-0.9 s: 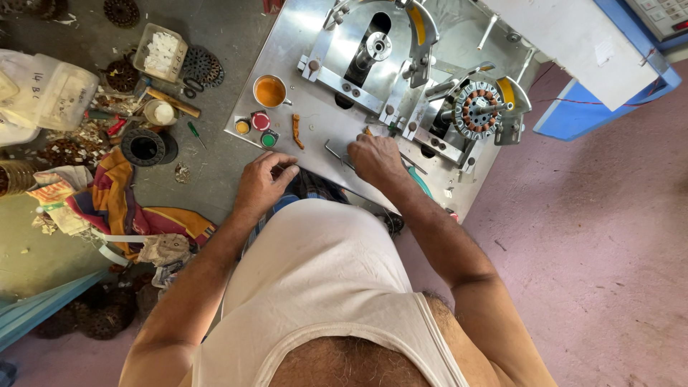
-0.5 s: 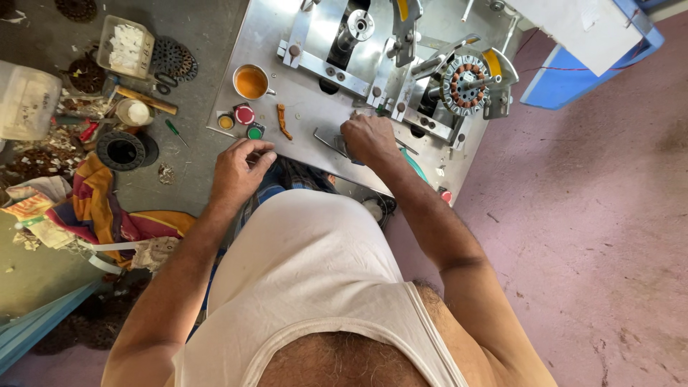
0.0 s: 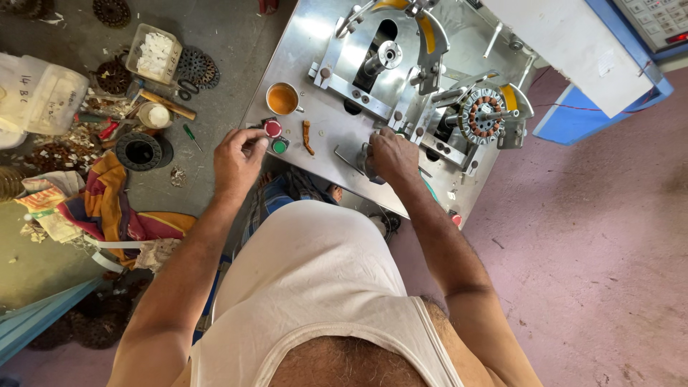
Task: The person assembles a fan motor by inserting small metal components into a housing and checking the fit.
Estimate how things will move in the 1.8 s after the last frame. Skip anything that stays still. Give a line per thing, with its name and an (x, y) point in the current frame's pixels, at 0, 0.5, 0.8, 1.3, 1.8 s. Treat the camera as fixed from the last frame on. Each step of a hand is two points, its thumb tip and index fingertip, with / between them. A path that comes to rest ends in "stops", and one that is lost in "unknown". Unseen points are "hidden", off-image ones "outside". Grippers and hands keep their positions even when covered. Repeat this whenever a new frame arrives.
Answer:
thin metal pin: hidden (299, 153) (271, 149) (237, 190) (235, 195)
left hand: (267, 142)/(264, 135) (290, 158)/(300, 158) (247, 151)/(270, 151) (227, 177)/(247, 176) (224, 183)/(245, 182)
right hand: (374, 157)/(377, 151) (308, 164)/(304, 150) (285, 154)/(280, 143) (294, 99)/(291, 92) (298, 94)/(296, 91)

